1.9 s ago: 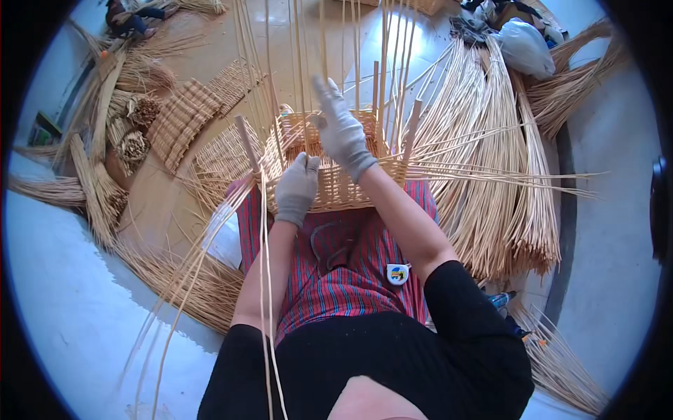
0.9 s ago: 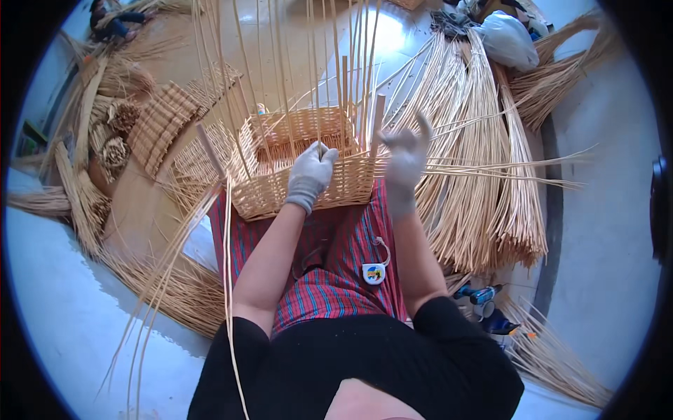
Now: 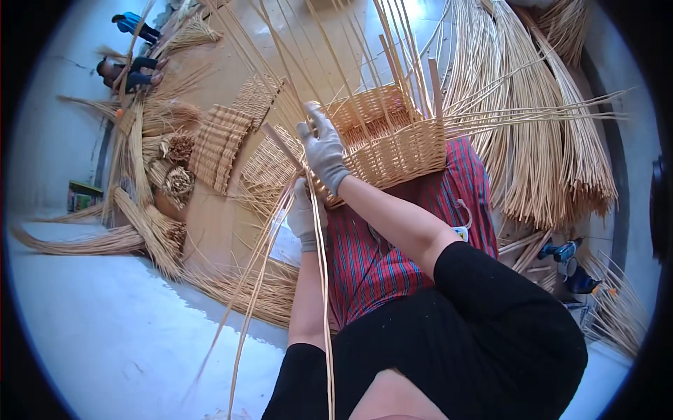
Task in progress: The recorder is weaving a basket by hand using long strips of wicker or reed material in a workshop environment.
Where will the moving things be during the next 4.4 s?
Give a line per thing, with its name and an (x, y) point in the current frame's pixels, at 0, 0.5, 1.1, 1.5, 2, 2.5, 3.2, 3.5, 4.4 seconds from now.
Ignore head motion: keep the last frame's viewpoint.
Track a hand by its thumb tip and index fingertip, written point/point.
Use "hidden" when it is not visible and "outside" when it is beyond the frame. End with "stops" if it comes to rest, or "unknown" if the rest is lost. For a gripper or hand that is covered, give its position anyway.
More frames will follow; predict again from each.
left hand: (318, 192)/(303, 179) (319, 192)/(300, 178) (335, 153)/(331, 159) (347, 144)/(332, 157) (369, 135)/(360, 123) (367, 137)/(367, 134) (376, 116)/(350, 108) (412, 116)/(408, 116) (387, 121)/(387, 114)
right hand: (296, 126)/(315, 109) (358, 128)/(349, 129) (330, 110)/(311, 83) (392, 138)/(384, 129) (423, 128)/(421, 126) (421, 128)/(419, 124) (440, 118)/(440, 109) (435, 81)/(432, 57) (425, 119)/(434, 110)

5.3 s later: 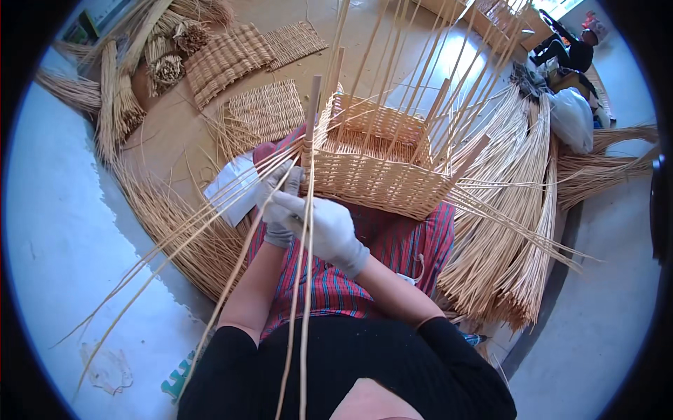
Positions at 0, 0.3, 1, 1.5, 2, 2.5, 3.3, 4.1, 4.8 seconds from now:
left hand: (292, 173)/(290, 164) (303, 164)/(310, 126) (323, 149)/(314, 137) (315, 173)/(303, 159) (362, 153)/(353, 160) (368, 146)/(358, 144) (404, 157)/(395, 158) (301, 158)/(291, 156) (334, 179)/(342, 145)
right hand: (289, 218)/(283, 199) (291, 220)/(291, 210) (375, 111)/(397, 87) (333, 135)/(335, 129) (398, 163)/(412, 153) (424, 168)/(426, 160) (453, 149)/(460, 139) (300, 213)/(294, 200) (362, 122)/(372, 93)

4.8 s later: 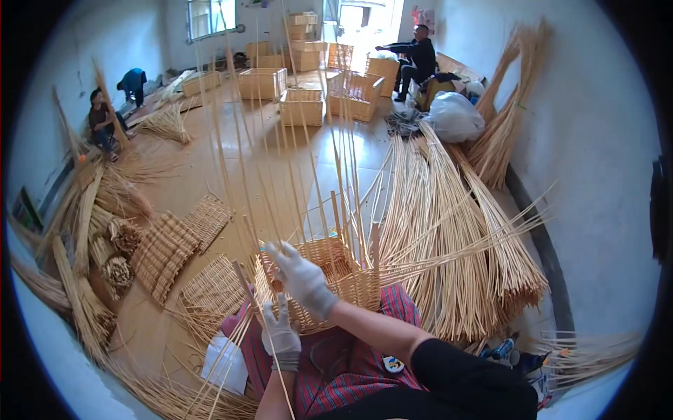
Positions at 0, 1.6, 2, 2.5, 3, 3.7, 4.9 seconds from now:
left hand: (294, 323)/(283, 296) (256, 323)/(249, 320) (269, 319)/(258, 292) (268, 304)/(263, 298) (288, 321)/(284, 311) (330, 297)/(317, 269) (254, 324)/(241, 311)
right hand: (286, 272)/(280, 247) (326, 309)/(322, 299) (289, 357)/(283, 351) (265, 261)/(264, 225) (342, 280)/(340, 278) (358, 270)/(362, 259) (263, 307)/(265, 280)

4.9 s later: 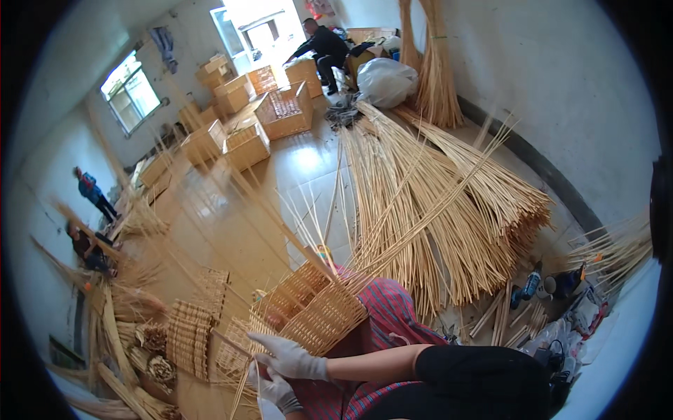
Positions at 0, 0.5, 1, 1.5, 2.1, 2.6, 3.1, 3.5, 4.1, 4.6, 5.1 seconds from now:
partly woven rectangular wicker basket: (308, 310) (308, 314) (304, 314) (299, 319) (299, 318) (298, 320) (300, 320) (293, 323) (297, 319) (292, 322) (298, 318)
left hand: (271, 368)/(255, 362) (276, 366)/(260, 357) (278, 363)/(266, 358) (284, 362)/(271, 355) (300, 349)/(277, 332) (325, 320)/(306, 300) (351, 309)/(340, 291) (260, 366)/(258, 370) (273, 354)/(268, 343) (269, 353)/(256, 349) (284, 318)/(283, 325)
right hand: (257, 355)/(251, 332) (238, 315)/(267, 303) (241, 331)/(245, 310) (300, 313)/(293, 319) (311, 300)/(309, 282) (352, 271)/(347, 260) (356, 271)/(341, 256) (301, 367)/(286, 364) (300, 345)/(290, 341) (300, 311)/(294, 302) (275, 287)/(260, 274)

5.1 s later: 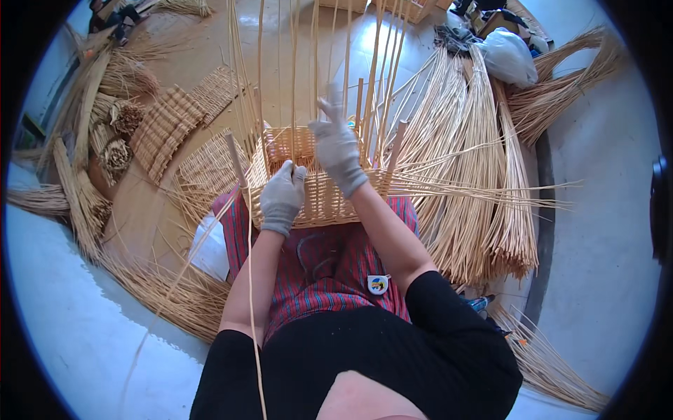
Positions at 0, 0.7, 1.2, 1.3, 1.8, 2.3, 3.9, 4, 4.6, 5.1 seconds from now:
left hand: (303, 168)/(292, 172) (342, 197)/(355, 170) (258, 209)/(255, 205) (266, 211)/(263, 207) (269, 193)/(253, 178) (278, 187)/(260, 168) (332, 192)/(328, 171) (308, 190)/(300, 174) (246, 200)/(244, 179) (263, 179)/(259, 175)
right hand: (324, 133)/(320, 110) (392, 203)/(395, 188) (277, 245)/(271, 238) (308, 195)/(308, 186) (325, 182)/(322, 177) (305, 160)/(309, 136) (389, 173)/(393, 155) (389, 176)/(392, 160) (268, 247)/(260, 238) (311, 144)/(319, 118)

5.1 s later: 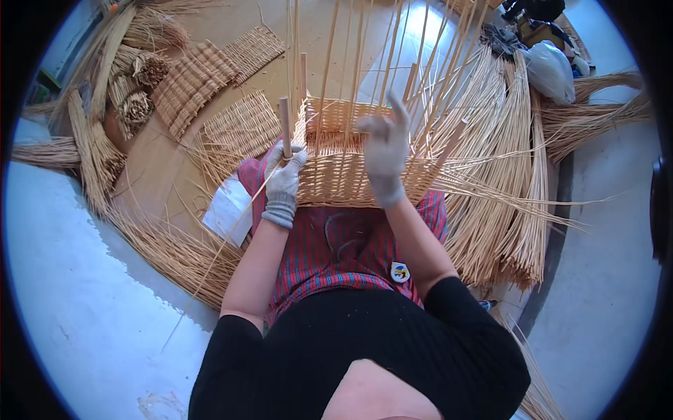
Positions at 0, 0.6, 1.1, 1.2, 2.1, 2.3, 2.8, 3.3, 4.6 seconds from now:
left hand: (302, 151)/(298, 147) (340, 178)/(351, 147) (379, 172)/(400, 149) (381, 174)/(401, 151) (282, 155)/(276, 149) (291, 164)/(278, 160) (293, 166)/(284, 161) (322, 150)/(312, 147) (296, 152)/(290, 128)
right hand: (366, 126)/(379, 101) (381, 123)/(388, 101) (437, 145)/(448, 126) (449, 176)/(459, 161) (294, 112)/(298, 100) (306, 121)/(318, 96) (342, 144)/(327, 140) (347, 110)/(351, 83) (283, 213)/(267, 214)

